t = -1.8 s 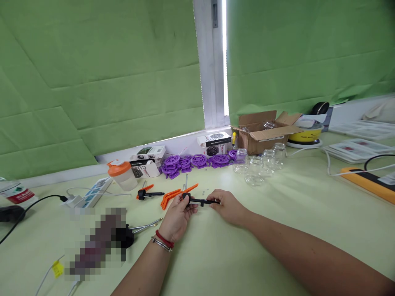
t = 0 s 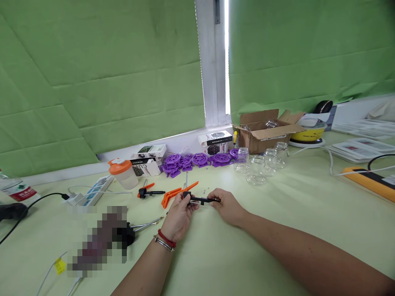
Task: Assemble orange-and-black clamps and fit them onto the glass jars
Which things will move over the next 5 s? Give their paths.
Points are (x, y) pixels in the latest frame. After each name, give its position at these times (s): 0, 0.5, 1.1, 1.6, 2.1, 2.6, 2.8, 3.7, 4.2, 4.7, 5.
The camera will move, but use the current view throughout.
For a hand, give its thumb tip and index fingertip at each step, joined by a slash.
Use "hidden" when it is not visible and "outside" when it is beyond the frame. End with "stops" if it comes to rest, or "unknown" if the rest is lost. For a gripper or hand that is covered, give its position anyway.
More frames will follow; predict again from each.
left hand: (191, 195)/(190, 195) (190, 195)/(190, 196) (191, 195)/(191, 197) (192, 194)/(192, 197) (190, 195)/(193, 196) (186, 193)/(182, 188) (186, 193)/(184, 189) (187, 193)/(182, 186) (190, 194)/(183, 183) (207, 217)/(185, 180) (212, 221)/(186, 182)
right hand: (213, 203)/(208, 202) (212, 204)/(208, 202) (213, 203)/(208, 202) (214, 203)/(209, 203) (214, 202)/(209, 203) (212, 202)/(207, 202) (211, 202)/(206, 202) (207, 205)/(203, 205) (202, 208)/(202, 211) (204, 206)/(206, 212) (203, 206)/(206, 213)

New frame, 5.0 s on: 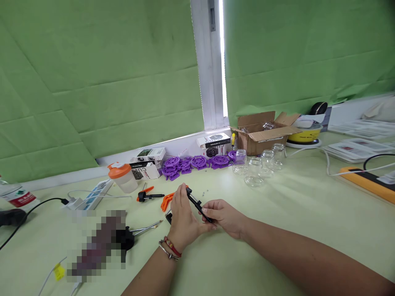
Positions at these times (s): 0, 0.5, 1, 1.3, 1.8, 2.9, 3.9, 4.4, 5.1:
black pump head assembly with orange lever: (194, 201) (195, 203) (196, 204) (194, 205) (192, 204) (190, 205) (191, 207) (191, 208) (188, 206)
left hand: (211, 224)/(185, 185) (210, 220)/(189, 186) (210, 221)/(191, 188) (209, 220)/(188, 188) (206, 218)/(186, 189) (207, 225)/(192, 197) (206, 227)/(193, 199) (208, 228)/(194, 199) (202, 222)/(190, 197)
right hand: (202, 209)/(205, 216) (202, 210)/(204, 218) (202, 208)/(202, 216) (212, 193)/(209, 190) (210, 191)/(209, 194) (203, 208)/(196, 212) (202, 211)/(197, 214) (204, 212)/(197, 214) (202, 212)/(197, 207)

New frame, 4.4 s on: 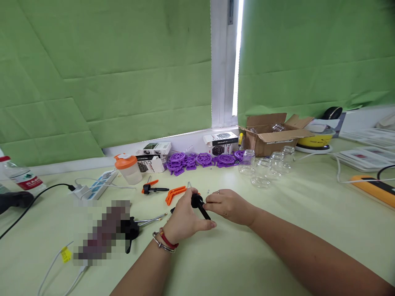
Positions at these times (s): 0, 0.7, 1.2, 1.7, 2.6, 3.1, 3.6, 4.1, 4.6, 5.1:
black pump head assembly with orange lever: (198, 203) (195, 201) (193, 199) (193, 199) (193, 199) (194, 199) (195, 183) (190, 193) (184, 187) (163, 180)
left hand: (215, 225)/(201, 195) (209, 218)/(197, 193) (207, 215)/(195, 191) (208, 215)/(194, 191) (208, 216)/(194, 192) (208, 216)/(195, 190) (198, 198)/(185, 178) (191, 188)/(190, 189) (188, 188)/(180, 182) (164, 177)/(158, 178)
right hand: (211, 208)/(204, 209) (209, 208)/(204, 203) (209, 213)/(206, 208) (209, 215)/(206, 208) (209, 213)/(202, 204) (201, 205)/(204, 222) (205, 200)/(206, 207) (208, 198)/(209, 200) (205, 198)/(205, 192) (204, 200)/(205, 197)

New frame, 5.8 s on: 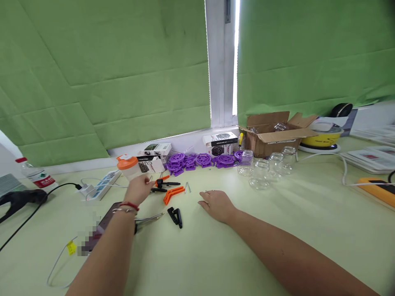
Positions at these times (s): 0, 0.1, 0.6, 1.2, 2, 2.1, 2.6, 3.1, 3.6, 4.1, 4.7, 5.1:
black pump head with metal rod: (135, 226) (135, 226) (130, 224) (132, 225) (146, 215) (152, 210) (188, 196) (190, 198) (191, 197) (199, 202) (202, 204) (203, 206)
bent orange lever: (173, 190) (173, 190) (173, 190) (173, 190) (177, 180) (187, 175) (214, 179) (217, 178) (211, 185) (206, 194) (206, 202) (207, 201)
left hand: (153, 184)/(148, 186) (142, 195)/(137, 198) (140, 222)/(133, 217) (142, 223)/(134, 223) (156, 212)/(156, 210) (164, 207)/(163, 204) (197, 195)/(194, 192) (198, 200)/(193, 189) (200, 199)/(196, 188) (208, 207)/(203, 192) (209, 213)/(205, 190) (208, 212)/(211, 197)
right hand: (201, 201)/(203, 199) (201, 201)/(202, 199) (202, 202)/(201, 199) (194, 197)/(190, 193) (187, 185)/(188, 186) (194, 183)/(196, 184) (220, 190)/(227, 191) (221, 192)/(223, 187) (220, 199)/(220, 190) (216, 208)/(215, 197) stops

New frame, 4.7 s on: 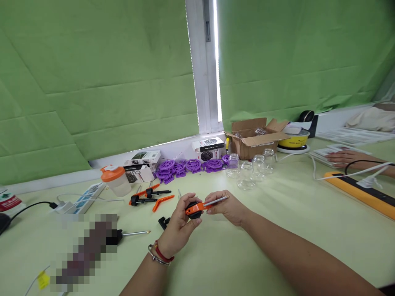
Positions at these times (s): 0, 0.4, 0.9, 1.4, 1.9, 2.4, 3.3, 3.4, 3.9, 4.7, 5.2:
black pump head with metal rod: (194, 210) (195, 211) (157, 194) (156, 195) (161, 193) (185, 204) (202, 216) (202, 217) (203, 220) (189, 202) (180, 204)
bent orange lever: (197, 208) (199, 207) (154, 188) (153, 188) (163, 188) (189, 198) (203, 213) (203, 214) (211, 217) (194, 192) (184, 195)
thin metal pin: (176, 201) (176, 201) (176, 201) (174, 201) (174, 207) (185, 208) (198, 209) (198, 210) (202, 210) (189, 211) hidden
left hand: (200, 218)/(196, 196) (200, 217)/(203, 202) (157, 190)/(156, 184) (154, 190)/(154, 185) (165, 193)/(163, 184) (190, 207)/(191, 193) (209, 222)/(210, 210) (210, 223)/(211, 213) (210, 225)/(212, 214) (183, 198)/(186, 188) (184, 201)/(186, 200)
right hand: (209, 214)/(208, 205) (208, 213)/(206, 204) (209, 203)/(205, 200) (184, 211)/(179, 209) (182, 219)/(184, 219) (205, 199)/(200, 200) (207, 202)/(202, 203) (206, 202)/(202, 203) (205, 205)/(202, 207) (196, 218)/(202, 222) (190, 218)/(193, 223)

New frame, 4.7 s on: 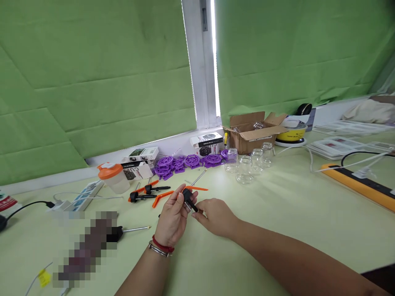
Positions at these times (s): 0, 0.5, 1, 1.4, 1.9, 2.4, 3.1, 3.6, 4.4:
black pump head with metal rod: (188, 197) (179, 200) (157, 194) (165, 193) (174, 196) (177, 197) (177, 198) (177, 199) (180, 199)
bent orange lever: (193, 187) (183, 191) (161, 180) (169, 182) (180, 185) (183, 187) stops
black plastic nozzle: hidden hidden (170, 215) (186, 212) (199, 208) stops
left hand: (183, 193)/(185, 184) (184, 196)/(185, 195) (158, 186)/(161, 190) (168, 188)/(171, 192) (179, 192)/(181, 193) (181, 191)/(183, 194) (183, 192)/(182, 196) stops
right hand: (196, 213)/(201, 217) (190, 213)/(193, 217) (174, 222)/(178, 218) (194, 216)/(194, 218) (201, 206)/(202, 214) (203, 209)/(204, 206) (204, 206)/(201, 204) (202, 209)/(200, 207) (202, 210)/(201, 209)

